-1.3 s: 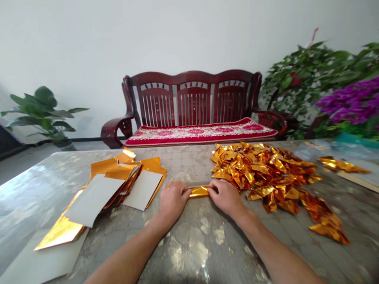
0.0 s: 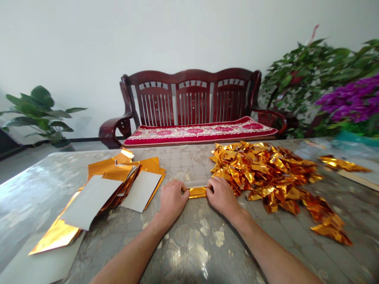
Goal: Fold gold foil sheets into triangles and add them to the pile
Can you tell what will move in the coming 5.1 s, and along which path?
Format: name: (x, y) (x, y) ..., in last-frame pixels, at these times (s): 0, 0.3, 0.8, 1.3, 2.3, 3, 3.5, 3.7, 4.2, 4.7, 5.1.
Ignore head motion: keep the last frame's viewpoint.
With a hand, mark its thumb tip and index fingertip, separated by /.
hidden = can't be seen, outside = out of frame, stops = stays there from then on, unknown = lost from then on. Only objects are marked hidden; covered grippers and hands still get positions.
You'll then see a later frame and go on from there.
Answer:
left hand: (186, 190)/(185, 193) (186, 190)/(185, 193) (184, 189)/(183, 194) (184, 188)/(183, 193) (200, 207)/(201, 194) (199, 215)/(194, 194) (198, 214)/(197, 199) (193, 210)/(194, 203) (189, 200)/(190, 198) (190, 195)/(187, 200) (184, 193)/(189, 195)
right hand: (211, 187)/(210, 191) (211, 187)/(210, 191) (210, 187)/(209, 190) (210, 187)/(209, 190) (209, 186)/(208, 189) (208, 185)/(211, 184) (211, 184)/(210, 186) (200, 198)/(200, 200) (202, 193)/(203, 197) (197, 199)/(197, 198) (198, 192)/(197, 192)

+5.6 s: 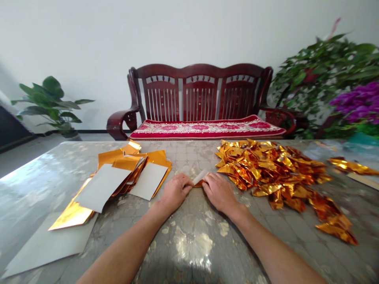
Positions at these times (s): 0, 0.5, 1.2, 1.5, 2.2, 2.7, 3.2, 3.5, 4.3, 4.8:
folded gold foil sheet: (198, 181) (198, 182) (199, 183) (199, 182) (201, 182) (200, 183) (201, 183) (201, 183) (203, 185) (205, 191)
left hand: (190, 186)/(193, 189) (190, 187)/(193, 189) (193, 185)/(192, 190) (195, 185)/(191, 190) (193, 186)/(191, 189) (193, 186)/(192, 189) (197, 186)/(198, 184) (198, 192)/(201, 191) (199, 193)/(198, 194) (203, 197)/(200, 198)
right hand: (205, 182)/(205, 185) (202, 181)/(204, 185) (203, 183)/(206, 188) (203, 183)/(206, 188) (204, 181)/(208, 187) (204, 181)/(209, 186) (205, 182)/(209, 184) (204, 181)/(209, 182) (210, 183)/(209, 187) (211, 183)/(214, 184)

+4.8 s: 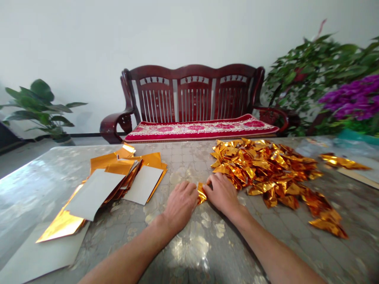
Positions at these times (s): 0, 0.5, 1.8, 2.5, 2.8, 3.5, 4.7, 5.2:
left hand: (199, 199)/(196, 200) (199, 202)/(201, 200) (203, 202)/(202, 196) (203, 202)/(201, 195) (203, 203)/(200, 195) (201, 203)/(199, 194) (199, 205)/(201, 205) (191, 198)/(193, 196)
right hand: (207, 184)/(210, 185) (209, 184)/(210, 186) (207, 189)/(205, 189) (205, 190)/(204, 194) (205, 190)/(204, 195) (205, 191)/(202, 195) (203, 194)/(203, 199) (204, 192)/(203, 195)

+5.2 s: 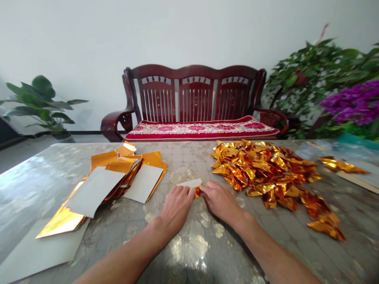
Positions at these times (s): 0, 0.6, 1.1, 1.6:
right hand: (204, 191)/(203, 195) (205, 184)/(201, 185) (205, 185)/(203, 189) (207, 183)/(201, 182)

